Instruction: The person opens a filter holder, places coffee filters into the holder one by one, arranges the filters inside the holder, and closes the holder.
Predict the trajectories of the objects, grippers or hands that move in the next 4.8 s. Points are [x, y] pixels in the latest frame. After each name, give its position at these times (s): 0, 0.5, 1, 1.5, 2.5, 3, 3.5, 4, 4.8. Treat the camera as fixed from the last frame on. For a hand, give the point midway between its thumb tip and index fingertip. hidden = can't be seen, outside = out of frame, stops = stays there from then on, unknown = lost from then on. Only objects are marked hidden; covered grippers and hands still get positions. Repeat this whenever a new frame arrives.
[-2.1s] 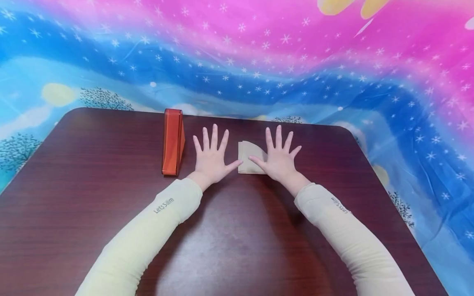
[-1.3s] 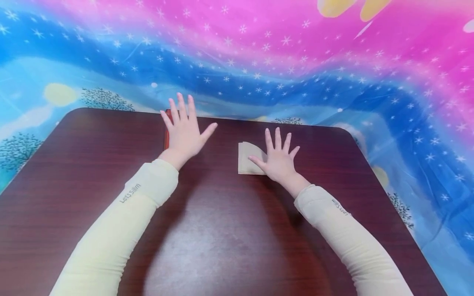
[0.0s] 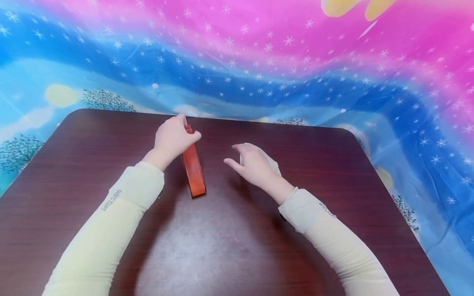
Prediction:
orange filter holder with tinted lid: [193, 164] [203, 174] [205, 177] [202, 170] [200, 174] [197, 170] [189, 167] [184, 167] [178, 162]
left hand: [193, 132] [199, 137] [202, 141] [201, 158] [197, 162] [191, 164] [181, 163] [176, 162] [168, 157]
right hand: [231, 154] [220, 159] [204, 168] [207, 172] [196, 155] [202, 154] [213, 153] [220, 154] [229, 154]

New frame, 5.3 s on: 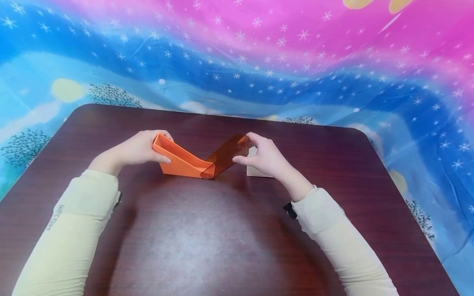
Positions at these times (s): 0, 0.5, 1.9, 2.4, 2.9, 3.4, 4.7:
brown paper coffee filter: [256, 169] [256, 169] [268, 163] [270, 160] [278, 150] [280, 129] [213, 122]
left hand: [172, 153] [172, 153] [173, 154] [172, 148] [169, 143] [168, 145] unknown
right hand: [238, 152] [242, 154] [277, 162] [285, 155] [289, 144] [294, 125] [226, 116]

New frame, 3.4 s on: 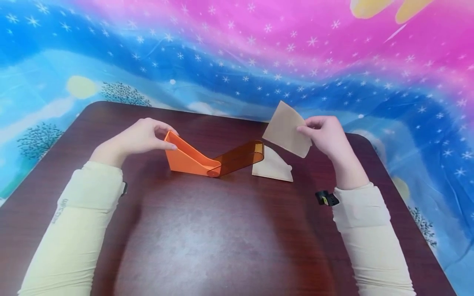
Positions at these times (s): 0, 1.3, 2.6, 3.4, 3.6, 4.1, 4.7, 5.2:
brown paper coffee filter: [287, 131] [224, 121] [203, 141] [195, 148] stops
right hand: [301, 128] [235, 116] [212, 137] [204, 146] [202, 147] [200, 151] [242, 115] [278, 157]

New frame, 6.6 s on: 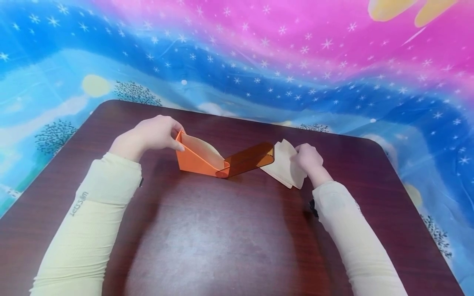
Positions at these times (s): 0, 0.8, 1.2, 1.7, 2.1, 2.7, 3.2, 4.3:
brown paper coffee filter: [288, 162] [295, 151] [301, 141] [298, 126] [291, 119] [262, 114] [233, 121] [210, 139]
right hand: [296, 158] [305, 142] [314, 134] [314, 122] [307, 114] [279, 112] [249, 117] [216, 134]

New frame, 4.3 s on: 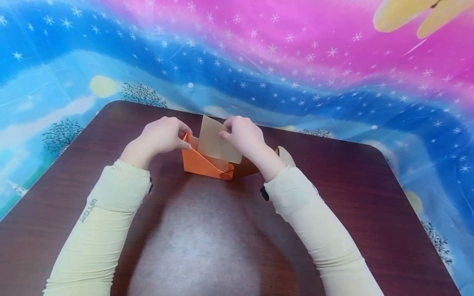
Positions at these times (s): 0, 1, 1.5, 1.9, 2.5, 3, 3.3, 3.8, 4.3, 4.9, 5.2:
brown paper coffee filter: [218, 141] [204, 150] [202, 148] [210, 153] stops
brown paper coffee filter: [285, 156] [285, 156] [285, 156] [285, 156] [285, 156] [293, 167] [294, 166] [304, 151] [310, 141] [313, 132] [309, 124]
right hand: [223, 136] [209, 150] [212, 152] [245, 126] [295, 159] [294, 167] [296, 167] [299, 152] [306, 140] [309, 131] [305, 125]

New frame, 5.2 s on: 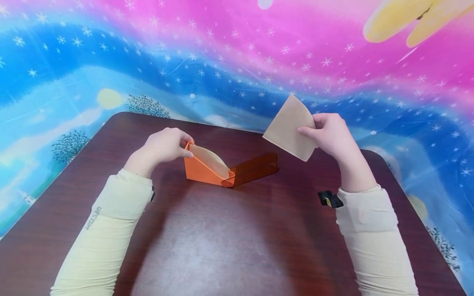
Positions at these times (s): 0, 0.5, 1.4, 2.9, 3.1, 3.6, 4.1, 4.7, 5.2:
brown paper coffee filter: [291, 128] [267, 128] [236, 137] [219, 155] [217, 156] [212, 159] [208, 159] [207, 158] [212, 162]
right hand: [303, 131] [280, 128] [246, 138] [227, 153] [225, 155] [220, 158] [218, 164] [218, 162] [258, 156]

